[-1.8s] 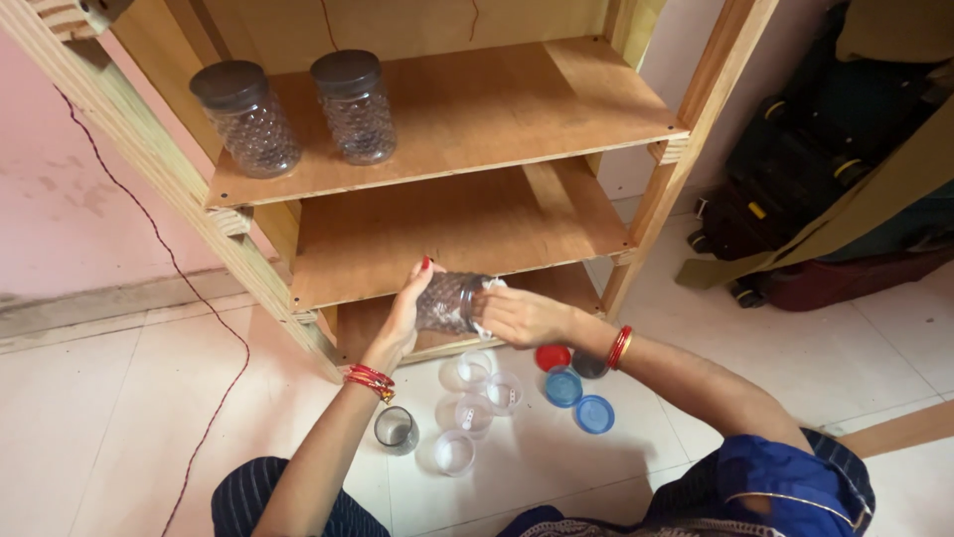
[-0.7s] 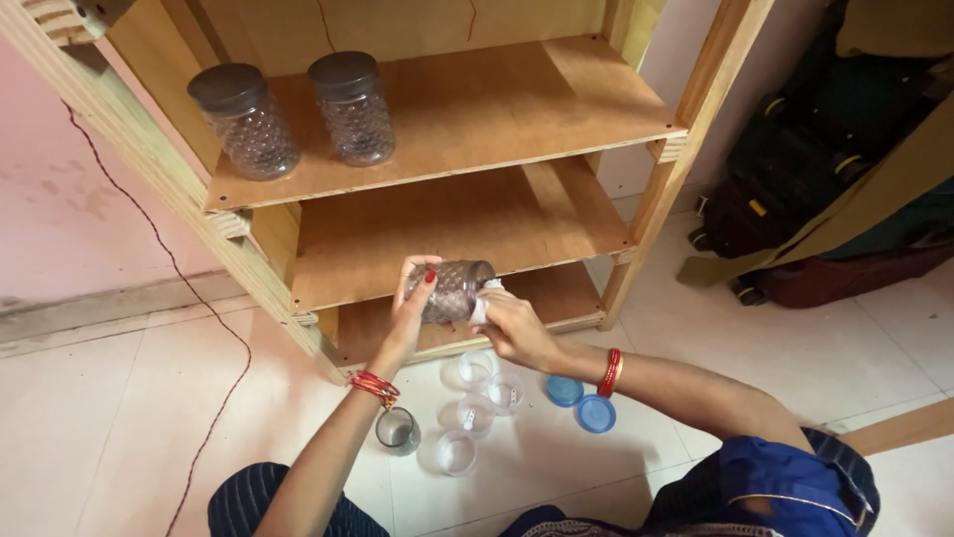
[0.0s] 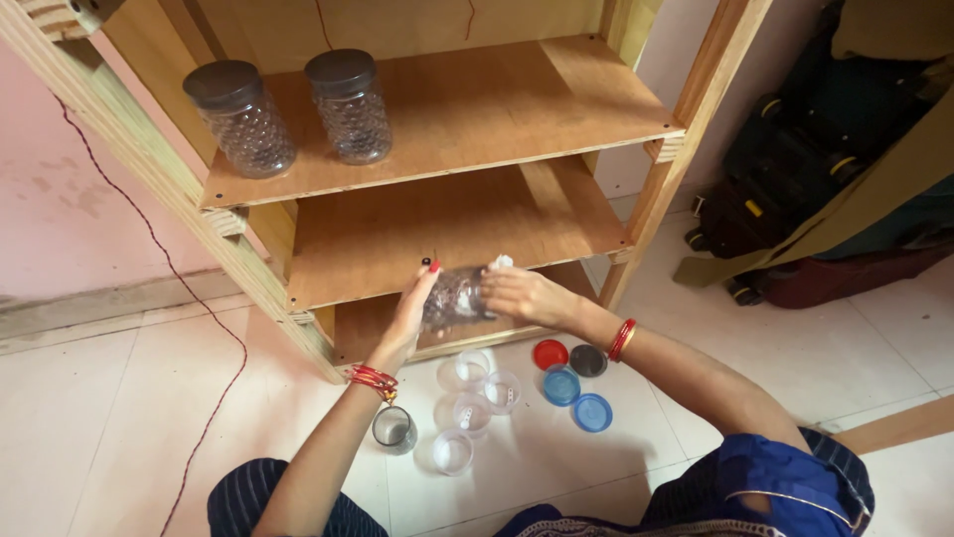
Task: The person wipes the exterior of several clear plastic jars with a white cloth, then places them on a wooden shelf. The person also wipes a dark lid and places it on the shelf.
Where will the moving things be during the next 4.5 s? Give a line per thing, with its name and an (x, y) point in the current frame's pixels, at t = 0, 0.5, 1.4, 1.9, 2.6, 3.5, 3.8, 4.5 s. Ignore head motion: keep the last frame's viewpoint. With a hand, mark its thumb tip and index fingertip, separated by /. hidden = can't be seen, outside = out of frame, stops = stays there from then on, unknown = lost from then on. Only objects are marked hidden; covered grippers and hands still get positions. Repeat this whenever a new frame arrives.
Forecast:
small textured clear plastic jar: (455, 297) (436, 268) (451, 299) (465, 299) (443, 289) (467, 241) (465, 248) (434, 255)
white cloth: (492, 276) (488, 269) (457, 281) (481, 272) (453, 273) (502, 236) (500, 245) (484, 246)
left hand: (432, 267)/(446, 275) (425, 260)/(410, 239) (435, 267)/(435, 268) (447, 291)/(448, 254) (434, 266)/(437, 257) (429, 269)/(439, 280) (431, 267)/(433, 268) (430, 271)/(417, 257)
right hand: (501, 312)/(486, 300) (489, 285)/(487, 279) (466, 340)/(448, 265) (478, 335)/(464, 301) (463, 328)/(456, 253) (461, 281)/(482, 214) (459, 288)/(479, 218) (492, 268)/(478, 241)

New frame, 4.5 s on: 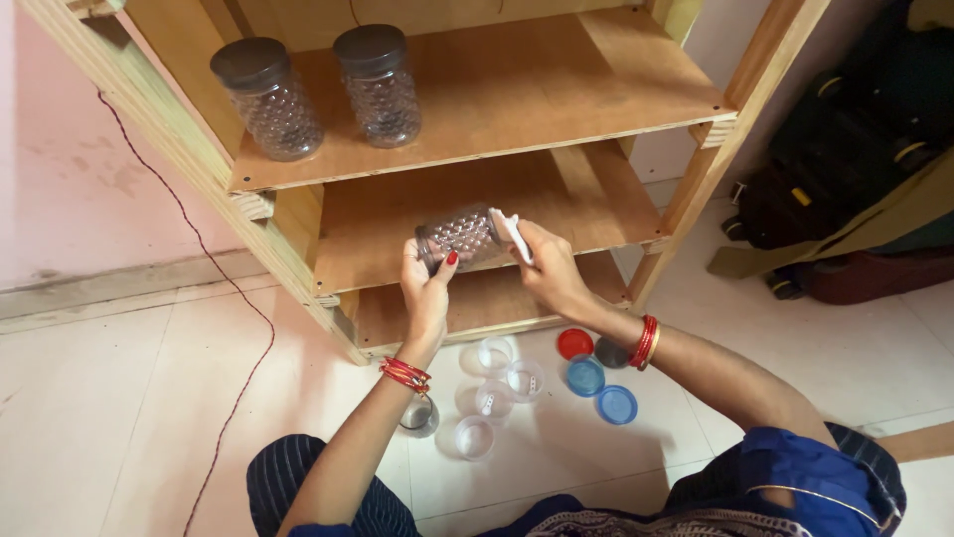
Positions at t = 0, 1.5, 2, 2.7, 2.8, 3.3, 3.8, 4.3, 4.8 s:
small textured clear plastic jar: (458, 240) (475, 280) (493, 295) (486, 265) (478, 263) (461, 249) (459, 259) (475, 271) (476, 342)
white cloth: (510, 233) (487, 262) (510, 264) (499, 247) (498, 249) (503, 236) (481, 252) (501, 284) (511, 300)
left hand: (454, 257)/(440, 243) (442, 258)/(468, 252) (436, 259)/(470, 286) (472, 263)/(469, 249) (485, 269)/(469, 249) (481, 273)/(444, 221) (478, 281)/(450, 233) (476, 294)/(490, 248) (483, 326)/(488, 330)
right hand: (518, 255)/(504, 228) (495, 297)/(470, 251) (488, 319)/(477, 280) (481, 307)/(497, 226) (481, 304)/(492, 227) (502, 256)/(489, 226) (474, 287)/(471, 247) (485, 317)/(465, 296) (519, 315)/(518, 320)

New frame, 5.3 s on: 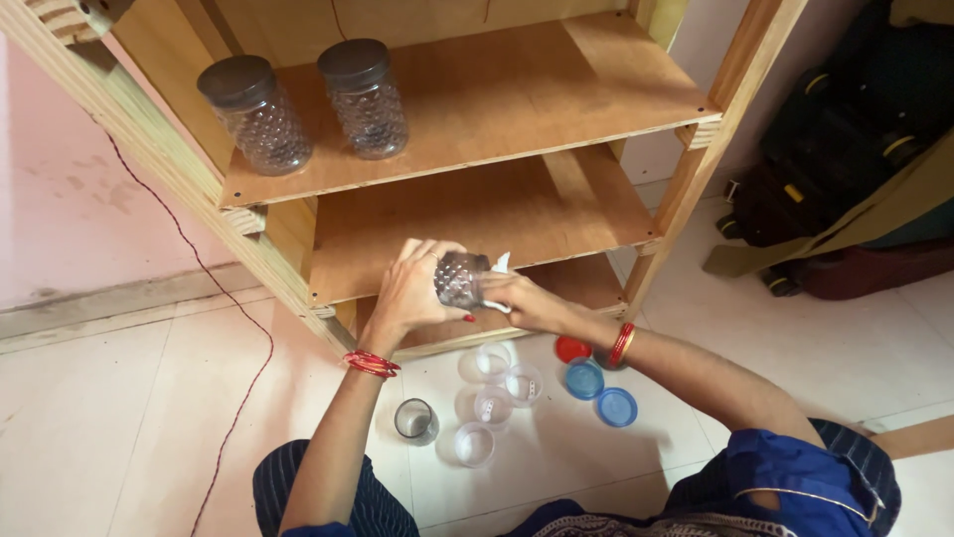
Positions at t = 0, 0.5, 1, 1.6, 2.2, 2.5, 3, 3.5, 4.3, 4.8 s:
small textured clear plastic jar: (459, 280) (424, 249) (459, 239) (504, 223) (498, 215) stops
white cloth: (499, 283) (489, 256) (497, 256) (522, 239) (490, 245) (474, 259) (480, 265) (465, 251) (479, 279) (478, 271)
small black spoon: (442, 264) (442, 264) (442, 264) (442, 272) (441, 264) (442, 255) (451, 289) (467, 282) (454, 266) (454, 284)
left hand: (464, 314)/(460, 255) (445, 273)/(401, 223) (445, 254)/(426, 225) (444, 286)/(442, 268) (442, 268)/(446, 261) (450, 258)/(449, 241) (461, 262)/(459, 243) (454, 260)/(447, 247) (458, 262)/(468, 259) (460, 266)/(454, 258)
right hand: (505, 315)/(477, 303) (491, 260)/(484, 241) (494, 254)/(490, 234) (518, 231)/(512, 208) (507, 246)/(486, 229) (468, 268)/(466, 251) (473, 269)/(468, 262) (470, 266)/(457, 243) (497, 293)/(472, 277) (498, 286)/(470, 269)

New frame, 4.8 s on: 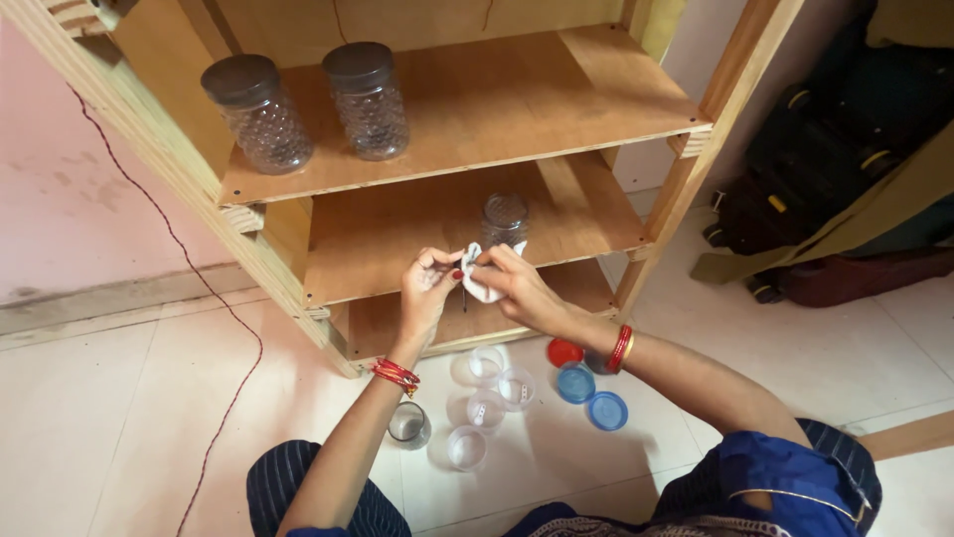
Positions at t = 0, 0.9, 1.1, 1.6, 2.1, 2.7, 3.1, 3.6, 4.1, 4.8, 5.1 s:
white cloth: (479, 276) (480, 264) (476, 263) (483, 263) (493, 245) (513, 223) (500, 264) (532, 207) (524, 217) (526, 218) (517, 233)
small black spoon: (462, 286) (460, 271) (459, 268) (455, 261) (464, 260) (452, 249) (461, 256) (509, 209) (502, 212) hidden hidden
left hand: (460, 271)/(454, 263) (459, 262)/(460, 268) (450, 265)/(458, 266) (441, 263)/(447, 265) (447, 261)/(451, 268) (429, 251)/(436, 257) (444, 252)/(452, 258) (453, 262)/(454, 252) (457, 264)/(457, 257) (465, 266)/(467, 264) (466, 266)/(467, 264)
right hand: (498, 292)/(470, 274) (483, 276)/(473, 254) (490, 282)/(470, 256) (495, 285)/(473, 267) (514, 259)/(488, 236) (517, 232)/(511, 207) (487, 253)/(487, 248) (521, 206)/(526, 196) (512, 215)/(515, 203) (513, 220)/(518, 209) (511, 236)/(511, 221)

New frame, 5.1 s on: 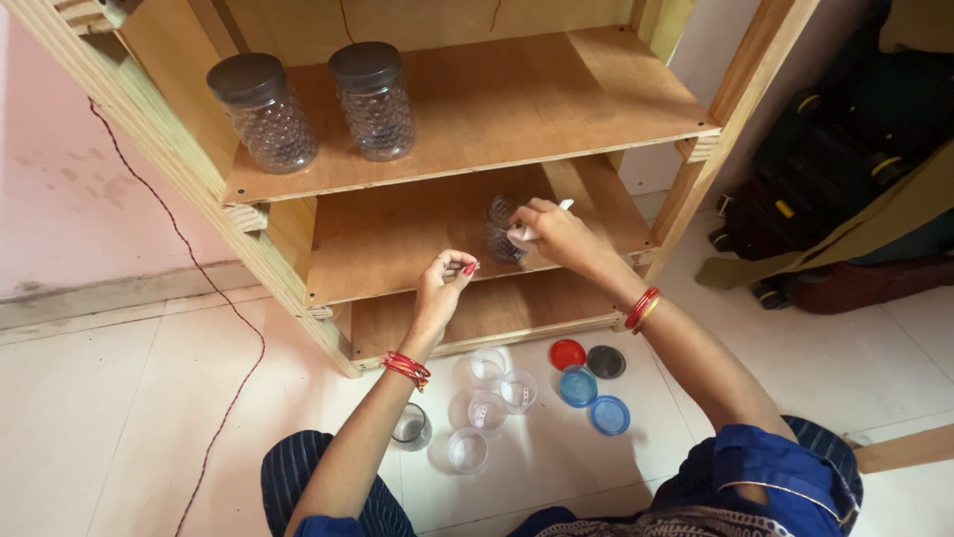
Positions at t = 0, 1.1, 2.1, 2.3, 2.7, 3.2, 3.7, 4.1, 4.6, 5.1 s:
small textured clear plastic jar: (505, 230) (413, 254) (348, 241) (348, 239) (355, 242) (371, 253) (392, 260) stops
white cloth: (523, 234) (549, 211) (417, 257) (394, 259) (426, 210) (563, 187) (540, 221) (434, 254) (512, 250) (575, 248)
left hand: (472, 266)/(473, 264) (440, 272)/(393, 231) (378, 280)/(332, 227) (378, 277)/(333, 227) (384, 276)/(341, 234) (399, 287)/(357, 243) (414, 293)/(376, 245) (410, 294)/(373, 246) (412, 298)/(373, 252) (420, 286)/(374, 245)
right hand: (517, 237)/(517, 222) (547, 208)/(552, 191) (381, 278)/(372, 255) (357, 291)/(344, 265) (411, 222)/(413, 199) (548, 199)/(554, 176) (526, 232)/(523, 217) (412, 287)/(406, 270) (521, 271)/(499, 247) (581, 265)/(568, 246)

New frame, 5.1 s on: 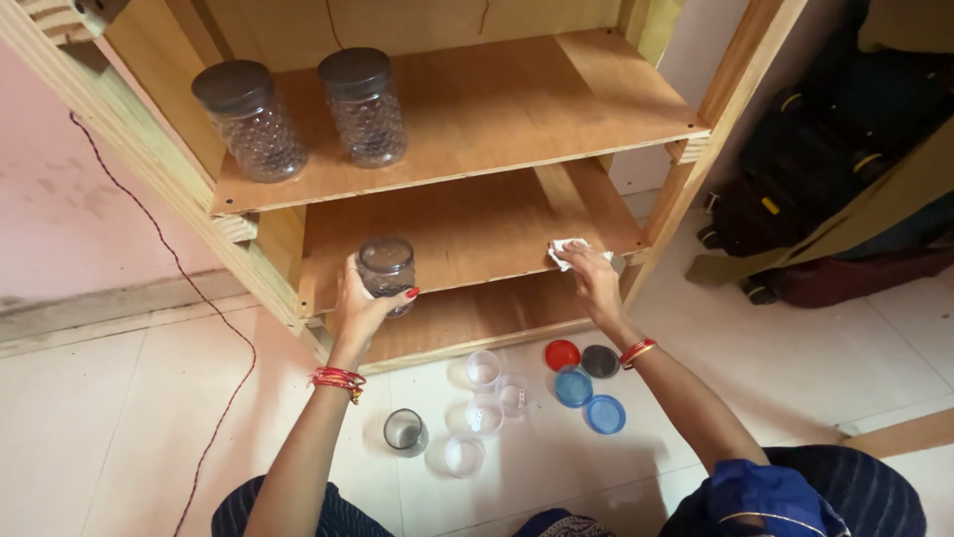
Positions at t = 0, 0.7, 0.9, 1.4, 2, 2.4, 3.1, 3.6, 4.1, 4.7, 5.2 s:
small textured clear plastic jar: (386, 273) (408, 261) (409, 258) stops
white cloth: (569, 252) (568, 327) hidden hidden hidden (488, 332) (463, 267) (455, 317) (468, 310) (457, 327) (463, 266)
dark grey lid: (599, 361) (599, 361) (599, 361) (598, 357) (526, 334) (452, 311) (443, 309) (439, 309) (453, 325) (444, 301) (449, 290)
left hand: (414, 294)/(365, 252) (427, 280)/(387, 247) (428, 277)/(388, 243) (428, 272)/(382, 245) (415, 269)/(363, 245) (436, 276)/(426, 264) (399, 283)/(446, 272) (399, 281)/(459, 285) (438, 282)/(476, 302) (420, 285)/(443, 280) (430, 283)/(440, 266)
right hand: (575, 269)/(562, 250) (550, 318)/(559, 317) (571, 352)/(574, 339) (602, 365)/(600, 368) (554, 347)/(554, 344) (469, 332)/(471, 322) (476, 281)/(480, 245) (469, 346)/(443, 344) (478, 349)/(462, 342) (465, 341)/(452, 326) (472, 282)/(468, 256)

